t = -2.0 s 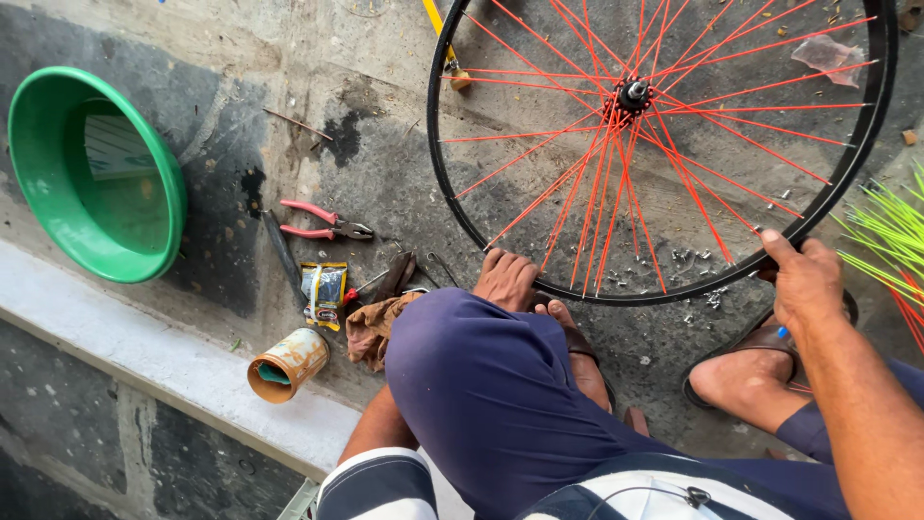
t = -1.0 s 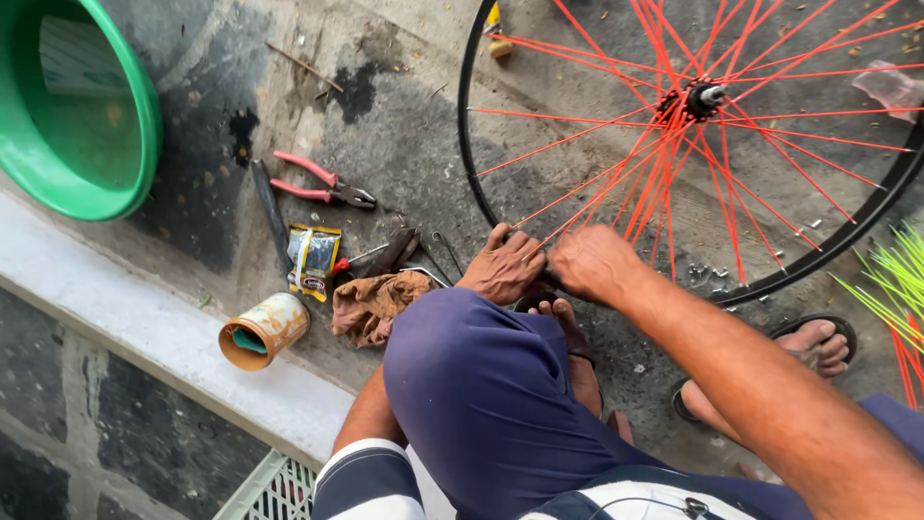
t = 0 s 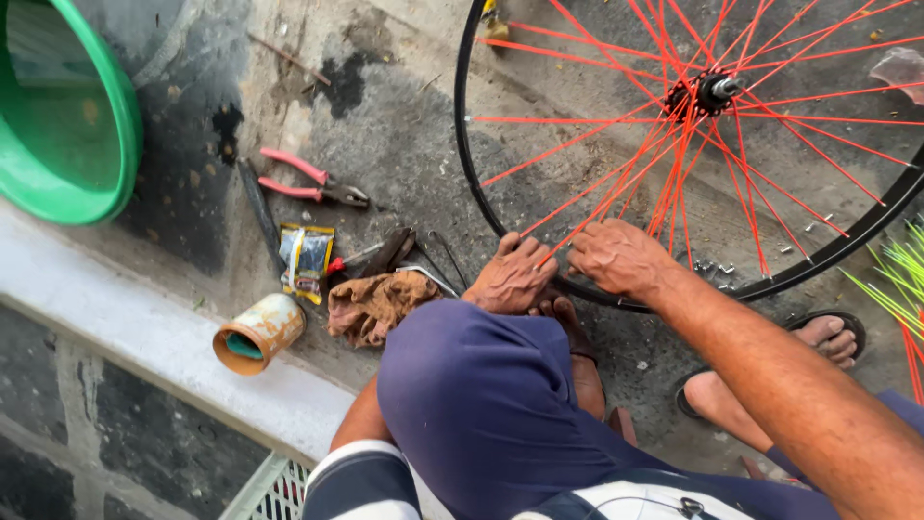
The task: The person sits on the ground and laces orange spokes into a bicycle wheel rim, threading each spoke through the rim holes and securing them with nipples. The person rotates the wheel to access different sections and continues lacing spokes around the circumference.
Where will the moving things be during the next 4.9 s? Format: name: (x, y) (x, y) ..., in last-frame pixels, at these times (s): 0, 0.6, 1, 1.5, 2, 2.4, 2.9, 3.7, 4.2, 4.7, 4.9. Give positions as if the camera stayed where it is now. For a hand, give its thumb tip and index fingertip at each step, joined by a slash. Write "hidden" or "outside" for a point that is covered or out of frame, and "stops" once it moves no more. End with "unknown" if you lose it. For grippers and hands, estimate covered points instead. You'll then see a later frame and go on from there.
black bicycle wheel with orange spokes: (712, 92) (716, 97) (715, 99) (712, 98) (733, 102) (748, 107) (748, 107) (748, 107) (700, 96) (761, 109) (770, 107)
left hand: (548, 288)/(544, 276) (544, 277)/(539, 264) (553, 282)/(539, 260) (548, 278)/(540, 258) (548, 262)/(547, 254) (521, 272)/(533, 252) (571, 242)/(571, 194) (748, 215)/(729, 206) (719, 258)/(704, 245) (801, 264)/(786, 247) (815, 268)/(798, 245)
right hand: (583, 268)/(584, 262) (580, 262)/(588, 255) (566, 269)/(583, 251) (565, 260)/(577, 244) (571, 260)/(588, 244) (618, 369)/(628, 359) outside outside outside (859, 324)/(855, 315) (835, 311)/(837, 303)

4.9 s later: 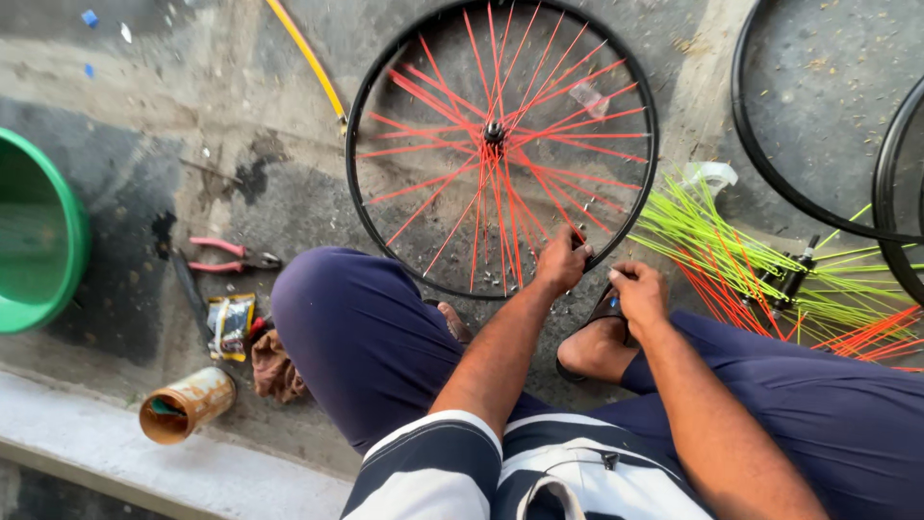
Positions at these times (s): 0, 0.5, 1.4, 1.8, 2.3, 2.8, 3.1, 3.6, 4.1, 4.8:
left hand: (590, 247)/(578, 237) (596, 244)/(585, 237) (597, 242)/(588, 236) (591, 248)/(591, 247) (595, 246)/(590, 245) (588, 248)/(588, 248) (586, 252)/(582, 248) (586, 243)/(585, 244) (587, 245)/(583, 245) (528, 164)/(522, 158)
right hand: (608, 270)/(610, 266) (609, 266)/(611, 260) (611, 265)/(613, 258) (605, 265)/(607, 258) (601, 263)/(605, 259) (600, 265)/(602, 260) (598, 265)/(600, 257) (597, 263)/(599, 255) (595, 263)/(599, 256) (601, 235)/(602, 247)

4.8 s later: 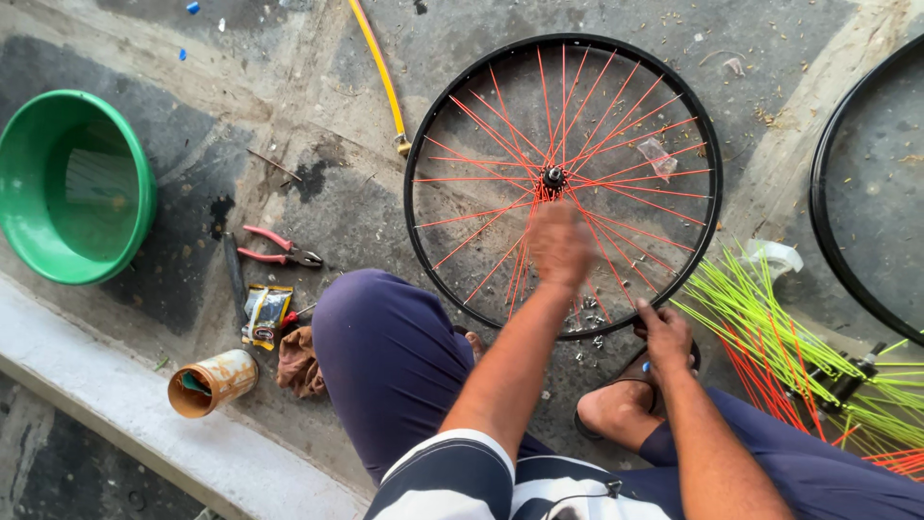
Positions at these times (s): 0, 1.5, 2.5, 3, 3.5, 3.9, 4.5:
black bicycle wheel with orange spokes: (554, 179) (551, 179) (553, 178) (549, 177) (548, 175) (546, 181) (506, 213)
left hand: (581, 226)/(575, 219) (542, 233)/(535, 221) (547, 230)/(528, 221) (549, 223)/(537, 219) (555, 262)/(545, 253) (605, 305)/(590, 296) (606, 317)/(587, 306)
right hand: (642, 304)/(641, 315) (649, 294)/(658, 296) (650, 295)/(658, 295) (645, 293)/(656, 294) (646, 291)/(656, 296) (655, 292)/(666, 296) (650, 285)/(655, 277)

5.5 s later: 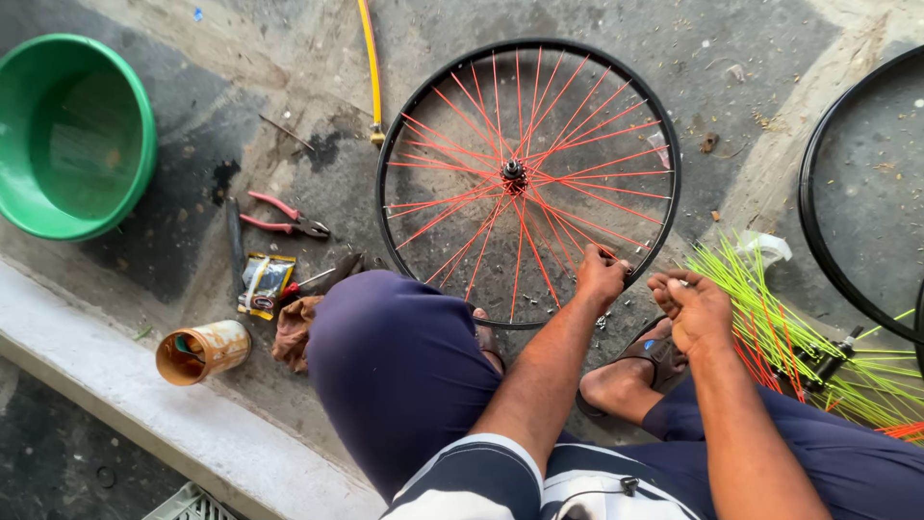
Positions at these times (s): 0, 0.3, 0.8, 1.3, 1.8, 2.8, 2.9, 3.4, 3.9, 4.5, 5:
black bicycle wheel with orange spokes: (515, 175) (520, 168) (524, 166) (525, 168) (524, 167) (526, 165) stops
left hand: (626, 264)/(608, 257) (626, 263)/(611, 254) (629, 259)/(613, 252) (631, 260)/(616, 254) (633, 263)/(617, 257) (636, 250)/(610, 248) (631, 241)/(615, 235) (642, 263)/(635, 256) (641, 256)/(634, 255) stops
right hand: (671, 281)/(669, 274) (662, 268)/(663, 262) (653, 276)/(658, 267) (643, 282)/(656, 276) (649, 278)/(657, 268) (646, 274)/(646, 263) stops

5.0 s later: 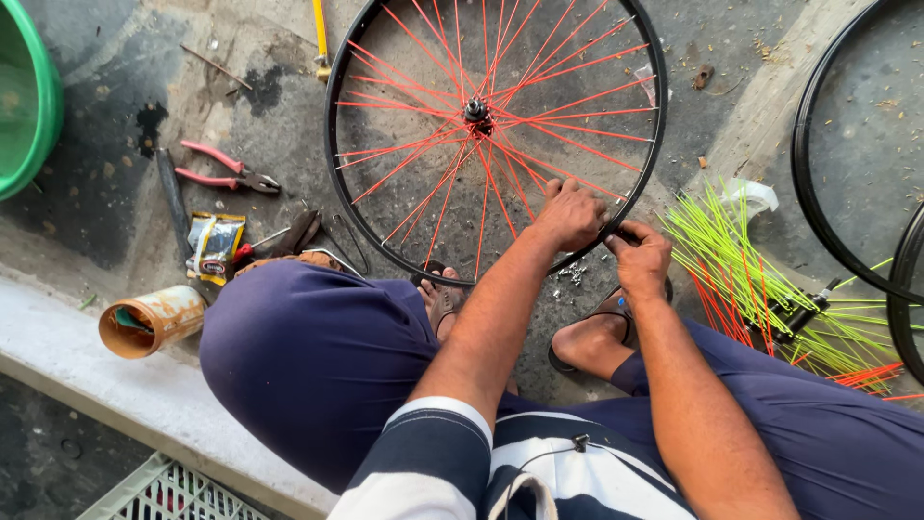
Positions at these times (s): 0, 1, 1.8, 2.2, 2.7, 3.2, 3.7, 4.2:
black bicycle wheel with orange spokes: (476, 114) (473, 111) (472, 111) (474, 109) (469, 109) (469, 109) (475, 105) (485, 72)
left hand: (606, 219)/(599, 217) (603, 217)/(594, 218) (598, 216)/(594, 213) (597, 201)/(591, 180) (537, 192)/(516, 176) (516, 203)/(511, 197) (558, 241)/(547, 234) (598, 202)/(583, 193)
right hand: (606, 238)/(610, 223) (603, 236)/(606, 222) (598, 236)/(605, 218) (606, 219)/(607, 215) (596, 222)/(604, 213) (594, 223)/(600, 213) (597, 220)/(600, 209) (561, 290)/(557, 253)

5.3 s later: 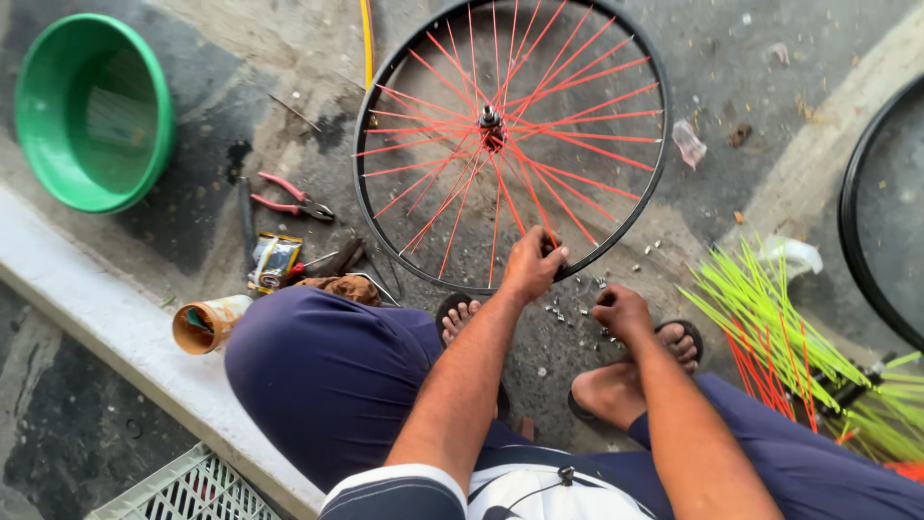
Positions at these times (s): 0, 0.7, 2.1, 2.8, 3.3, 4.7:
black bicycle wheel with orange spokes: (492, 127) (471, 181) (462, 156) (462, 156) (458, 162) (452, 161)
left hand: (563, 251)/(554, 244) (567, 277)/(560, 262) (546, 257)/(539, 252) (546, 258)/(540, 255) (544, 255)/(538, 250) (537, 242)/(538, 247)
right hand: (600, 310)/(600, 302) (629, 262)/(619, 261) (574, 278)/(576, 271) (571, 280)/(573, 275) stops

